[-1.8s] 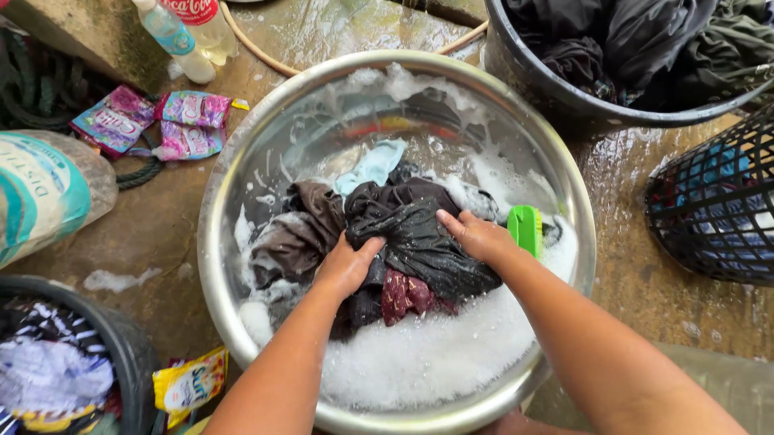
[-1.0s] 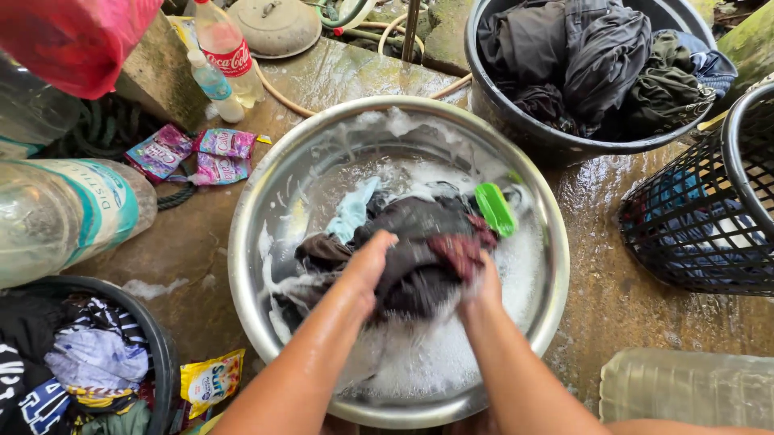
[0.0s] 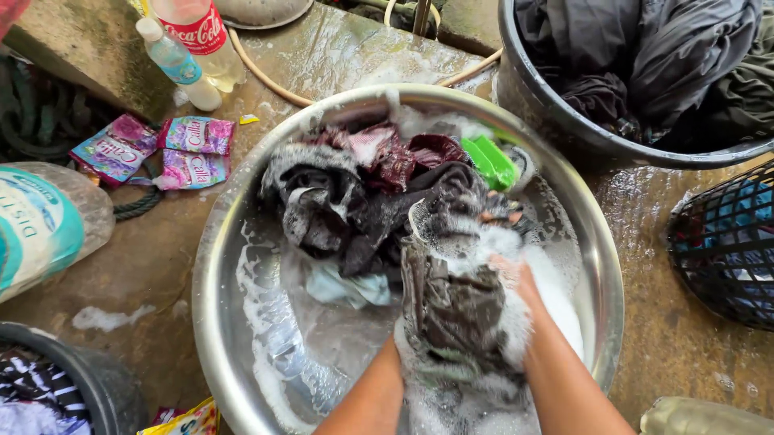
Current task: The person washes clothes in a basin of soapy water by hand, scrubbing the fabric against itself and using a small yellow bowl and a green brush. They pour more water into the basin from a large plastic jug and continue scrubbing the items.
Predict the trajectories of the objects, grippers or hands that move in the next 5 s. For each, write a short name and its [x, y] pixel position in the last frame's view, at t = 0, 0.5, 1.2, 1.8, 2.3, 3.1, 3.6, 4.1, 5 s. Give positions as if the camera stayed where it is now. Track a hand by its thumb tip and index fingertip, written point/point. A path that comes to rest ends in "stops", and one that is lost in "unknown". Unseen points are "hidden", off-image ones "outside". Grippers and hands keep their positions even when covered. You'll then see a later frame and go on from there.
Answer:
pile of wet clothes: [399, 230] [424, 250] [392, 263] [422, 261] [400, 289] [361, 254] [369, 238] [384, 235] [458, 339]
left hand: [421, 287]/[431, 288] [335, 214]/[338, 218] [367, 293]/[358, 284] [387, 259]/[379, 251] [386, 355]/[359, 376] [287, 214]/[269, 190] [364, 336]/[328, 278] [304, 290]/[303, 280] [405, 413]/[396, 370]
right hand: [501, 259]/[495, 253] [403, 292]/[427, 249] [430, 241]/[449, 246] [491, 205]/[493, 178] [472, 317]/[503, 289] [368, 288]/[373, 252] [431, 307]/[440, 287] [497, 247]/[504, 209] [444, 351]/[429, 346]

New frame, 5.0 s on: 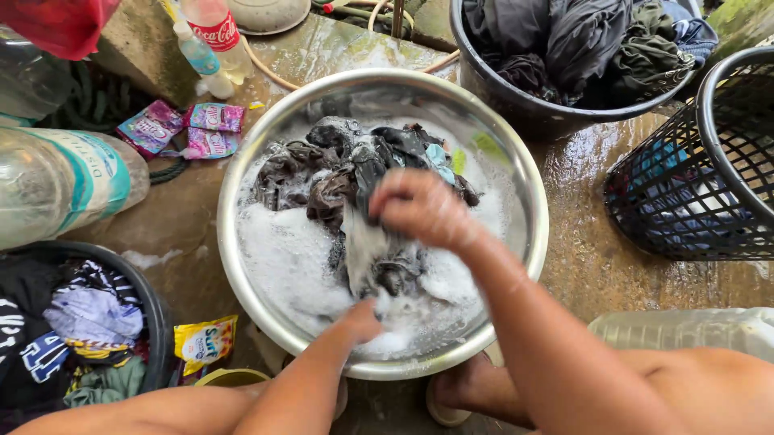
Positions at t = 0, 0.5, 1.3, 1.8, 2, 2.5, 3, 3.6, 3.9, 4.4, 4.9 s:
black garment: [381, 248] [391, 271] [421, 249] [400, 254] [362, 227] [380, 260] [396, 268] [387, 247] [375, 255] [393, 270] [372, 239]
left hand: [380, 328]/[374, 299] [417, 267]/[405, 260] [381, 236]/[396, 241] [393, 219]/[412, 189] [227, 189]/[277, 153] [360, 260]/[375, 259] [388, 239]/[415, 252] [389, 240]/[392, 229] [324, 210]/[338, 203] [402, 230]/[416, 242] [371, 233]/[393, 239]
right hand: [382, 212]/[374, 211] [401, 288]/[392, 251] [460, 215]/[466, 225] [421, 264]/[413, 235] [428, 221]/[436, 216] [432, 264]/[431, 224] [410, 238]/[382, 220] [419, 245]/[422, 210] [427, 242]/[420, 228] [401, 226]/[408, 248] [437, 238]/[424, 201]

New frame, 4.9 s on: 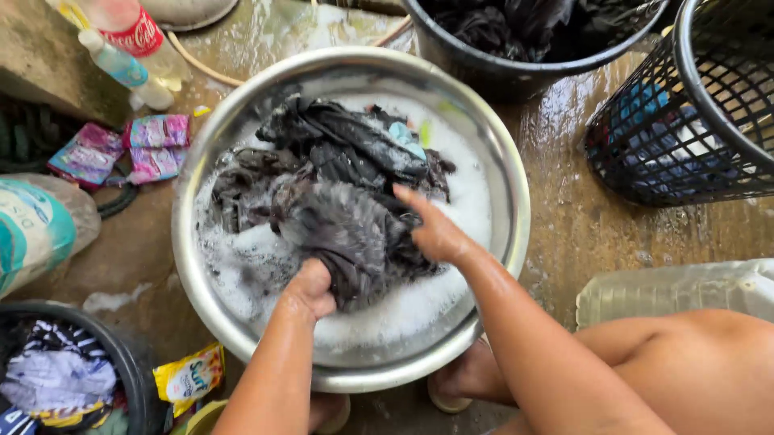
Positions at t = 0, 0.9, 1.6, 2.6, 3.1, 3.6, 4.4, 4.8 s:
black garment: [351, 236] [361, 233] [349, 251] [357, 255] [391, 237] [348, 260] [405, 244] [380, 262]
left hand: [344, 235]/[370, 237] [368, 237]/[382, 238] [259, 215]/[297, 202] [333, 251]/[350, 256] [353, 235]/[383, 236] [318, 233]/[351, 227] [367, 239]/[384, 236] [359, 248]/[378, 246]
right hand: [415, 229]/[396, 191] [358, 252]/[364, 261] [404, 259]/[406, 249] [413, 276]/[378, 227] [343, 251]/[356, 248] [398, 209]/[395, 203] [341, 258]/[339, 256] [399, 199]/[415, 202]

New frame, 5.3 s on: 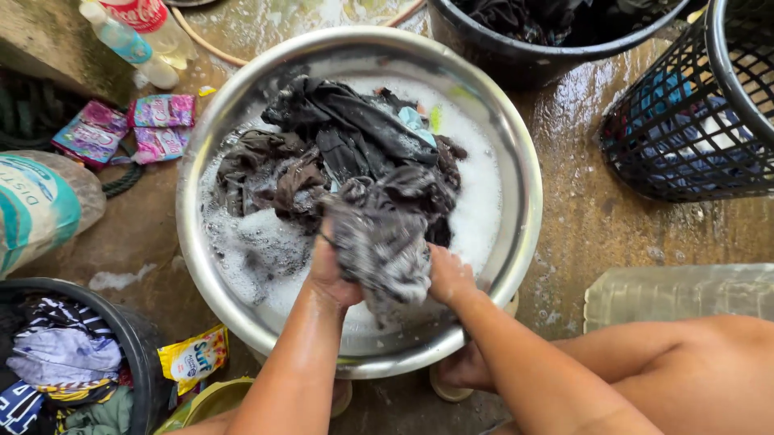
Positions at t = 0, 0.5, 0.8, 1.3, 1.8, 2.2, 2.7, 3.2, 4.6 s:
black garment: [387, 239] [404, 242] [406, 269] [404, 272] [370, 289] [392, 258] [397, 251] [390, 247] [381, 245]
left hand: [337, 204]/[392, 213] [376, 235]/[398, 222] [368, 266]/[338, 227] [379, 297]/[368, 271] [356, 261]/[362, 250] [378, 276]/[343, 238] [397, 295]/[378, 272] [360, 210]/[373, 214] [364, 285]/[351, 263]
right hand: [434, 281]/[428, 237] [374, 246]/[373, 241] [418, 228]/[431, 197] [411, 267]/[415, 253] [401, 281]/[396, 258] [386, 229]/[405, 200] [411, 264]/[418, 261] [417, 234]/[415, 217] [431, 220]/[451, 204]

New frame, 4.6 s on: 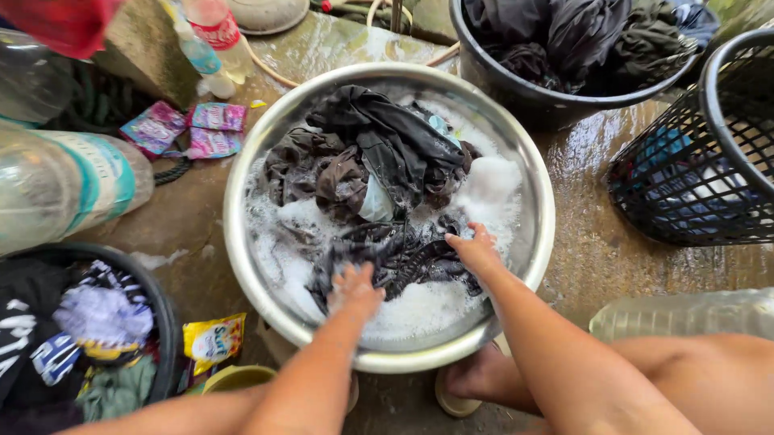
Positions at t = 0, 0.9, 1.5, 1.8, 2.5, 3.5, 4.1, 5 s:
black garment: [399, 260] [389, 261] [422, 260] [449, 211] [500, 134] [460, 189] [422, 252] [614, 12]
left hand: [380, 294]/[369, 273] [389, 278]/[390, 281] [340, 280]/[340, 278] [355, 174]/[362, 180] [410, 180]/[414, 151] [400, 197]/[426, 200] [424, 206]/[449, 216] [394, 211]/[369, 205]
right hand: [448, 241]/[467, 230] [435, 277]/[435, 250] [496, 226]/[502, 222] [566, 129]/[555, 112] [706, 33]/[650, 62] [526, 161]/[519, 163] [436, 243]/[433, 233] [669, 37]/[678, 49]

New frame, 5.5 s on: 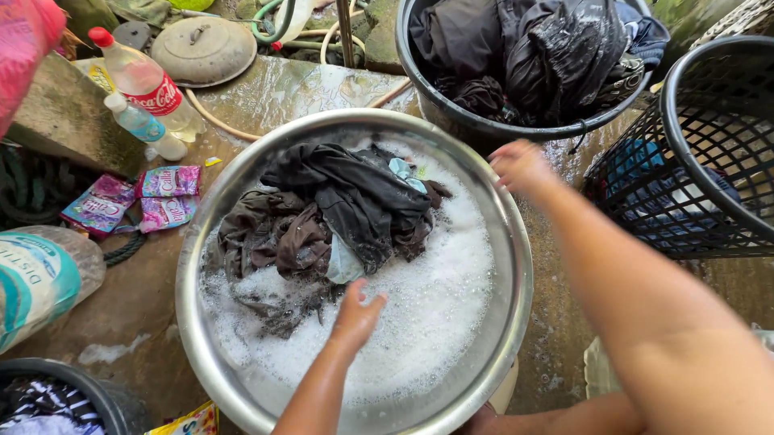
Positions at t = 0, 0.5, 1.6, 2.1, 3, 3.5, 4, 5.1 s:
dark shorts with white drawstring: hidden hidden [440, 310] [442, 263] [386, 313] [385, 311] [369, 320] [379, 325]
left hand: [386, 297]/[359, 281] [375, 358]/[358, 341] [482, 405]/[478, 399] [412, 345]/[385, 291] [331, 354]/[322, 317] outside outside/[416, 412] [358, 364]/[342, 334]
right hand: [493, 173]/[492, 164] [391, 307]/[397, 306] [427, 280]/[418, 285] [462, 243]/[463, 236] [442, 280]/[446, 270] [423, 278]/[429, 273] [418, 283]/[425, 279] [408, 359]/[405, 314]

